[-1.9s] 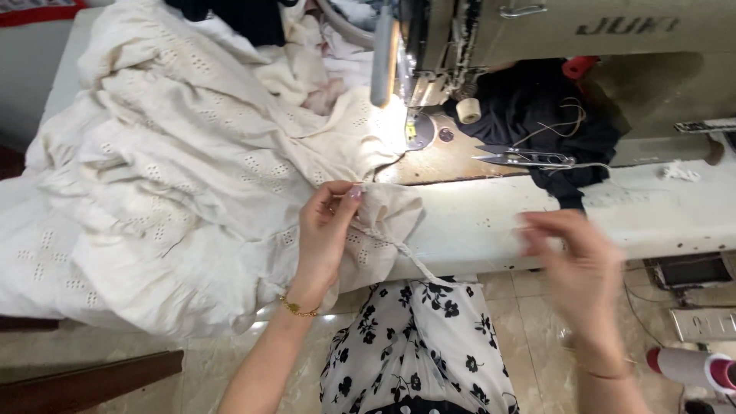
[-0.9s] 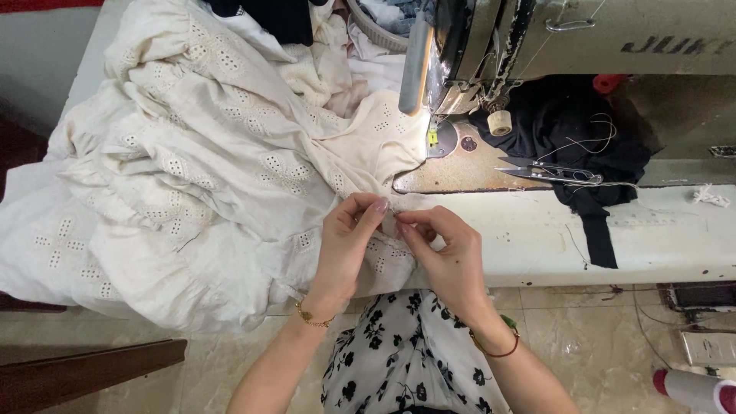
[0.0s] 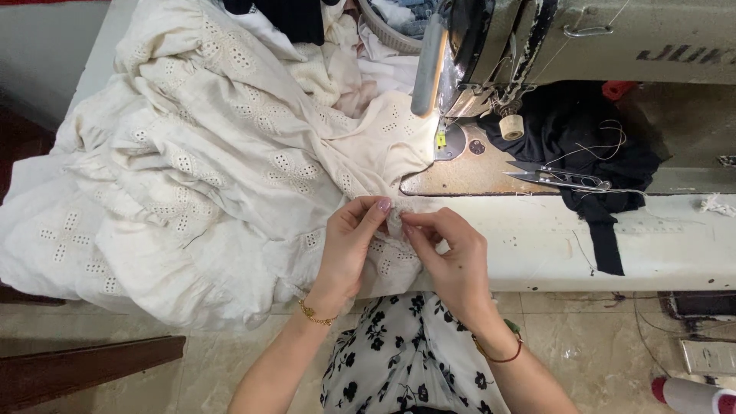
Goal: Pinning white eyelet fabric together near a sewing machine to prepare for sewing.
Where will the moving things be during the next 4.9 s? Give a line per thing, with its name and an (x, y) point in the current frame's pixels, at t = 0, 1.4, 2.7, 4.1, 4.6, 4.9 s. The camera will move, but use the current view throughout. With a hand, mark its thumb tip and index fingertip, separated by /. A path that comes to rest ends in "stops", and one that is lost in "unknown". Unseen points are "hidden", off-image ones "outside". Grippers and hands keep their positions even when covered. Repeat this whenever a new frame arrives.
left hand: (383, 205)/(392, 207) (384, 212)/(391, 210) (386, 217)/(389, 212) (385, 216)/(394, 214) (390, 218)/(398, 213) (390, 220)/(397, 213)
right hand: (410, 230)/(406, 216) (414, 231)/(409, 215) (408, 232)/(406, 223) (409, 227)/(406, 211) (413, 226)/(411, 214) (417, 224)/(422, 220)

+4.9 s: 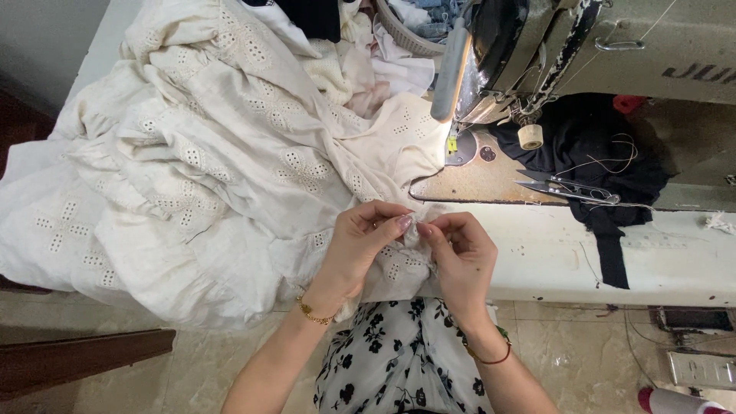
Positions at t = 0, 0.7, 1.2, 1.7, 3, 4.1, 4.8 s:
white eyelet garment: (251, 178) (252, 179) (252, 177) (255, 175) (258, 169) (260, 168) (269, 172)
hand sewing needle with thread: hidden hidden hidden hidden (543, 202) (435, 227) (432, 225)
left hand: (401, 223)/(408, 216) (401, 220)/(407, 213) (401, 220)/(408, 214) (408, 220)/(415, 216) (428, 237)/(432, 234) (423, 230)/(426, 229) (413, 223)/(417, 222)
right hand: (427, 228)/(431, 224) (422, 231)/(424, 224) (425, 233)/(428, 226) (431, 229)/(431, 224) (579, 179)/(559, 182) (450, 226)/(453, 224) outside

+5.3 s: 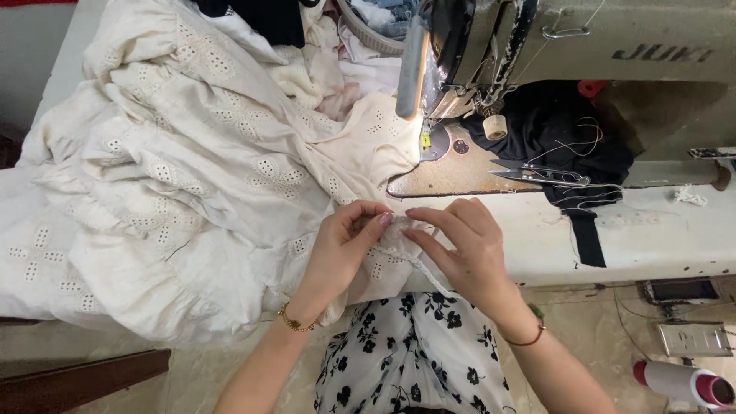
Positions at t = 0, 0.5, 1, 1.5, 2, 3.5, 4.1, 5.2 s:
left hand: (384, 220)/(391, 218) (384, 218)/(392, 218) (380, 217)/(393, 218) (382, 230)/(389, 219) (381, 222)/(386, 213) (380, 232)/(385, 220) (380, 229)/(385, 224) (383, 238)/(386, 228)
right hand: (413, 232)/(416, 211) (405, 224)/(403, 216) (408, 222)/(407, 213) (405, 224)/(408, 218) (396, 237)/(399, 219) (402, 221)/(401, 215) (403, 224)/(402, 217) (420, 230)/(409, 217)

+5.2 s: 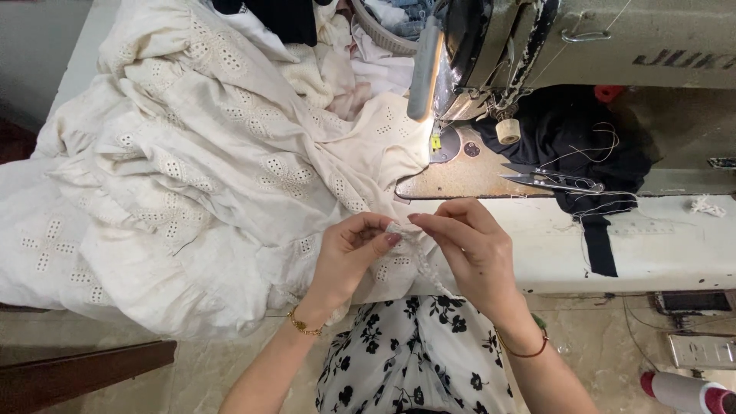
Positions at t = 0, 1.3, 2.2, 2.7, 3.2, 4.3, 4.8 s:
right hand: (431, 231)/(420, 217) (425, 236)/(418, 221) (436, 233)/(433, 223) (434, 236)/(430, 226) (433, 235)/(428, 225) (418, 238)/(414, 239) (418, 237)/(413, 227)

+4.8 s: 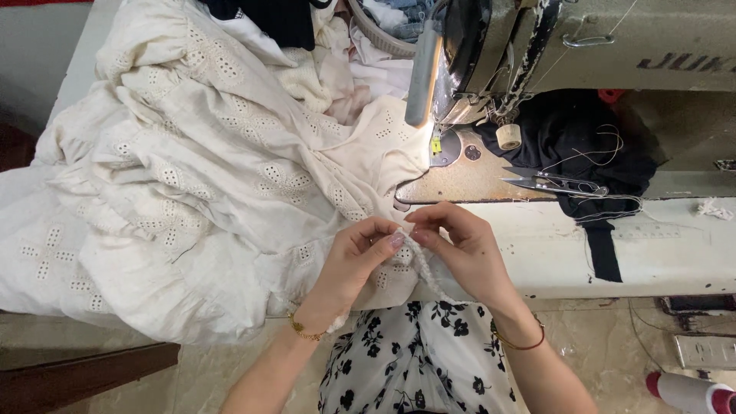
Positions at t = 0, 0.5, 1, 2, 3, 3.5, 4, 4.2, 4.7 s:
hand sewing needle with thread: (406, 231) hidden hidden hidden hidden hidden hidden (411, 267) (406, 258)
left hand: (396, 240)/(403, 238) (396, 238)/(400, 236) (384, 233)/(386, 228) (382, 228)/(383, 220) (387, 240)/(393, 240) (389, 251)/(393, 249) (386, 250)/(390, 249) (389, 249)/(393, 250) (394, 260)/(396, 253)
right hand: (418, 238)/(413, 228) (412, 252)/(407, 236) (674, 227)/(672, 227) (613, 192)/(606, 197) (407, 247)/(404, 230) (411, 254)/(404, 238) (451, 244)/(448, 229) (431, 270)/(425, 258) (427, 276)/(418, 257)

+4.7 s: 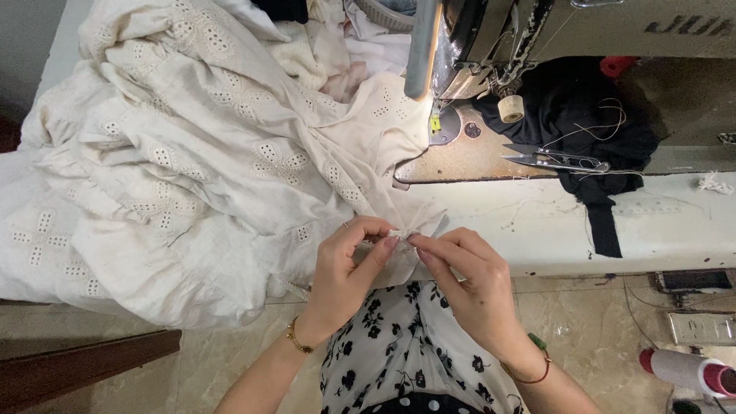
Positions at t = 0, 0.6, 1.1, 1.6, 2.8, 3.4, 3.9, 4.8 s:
right hand: (425, 257)/(416, 237) (432, 259)/(417, 237) (434, 255)/(418, 233) (429, 257)/(413, 233) (443, 247)/(430, 228) (432, 250)/(418, 231) (442, 256)/(415, 231) (423, 256)/(415, 234)

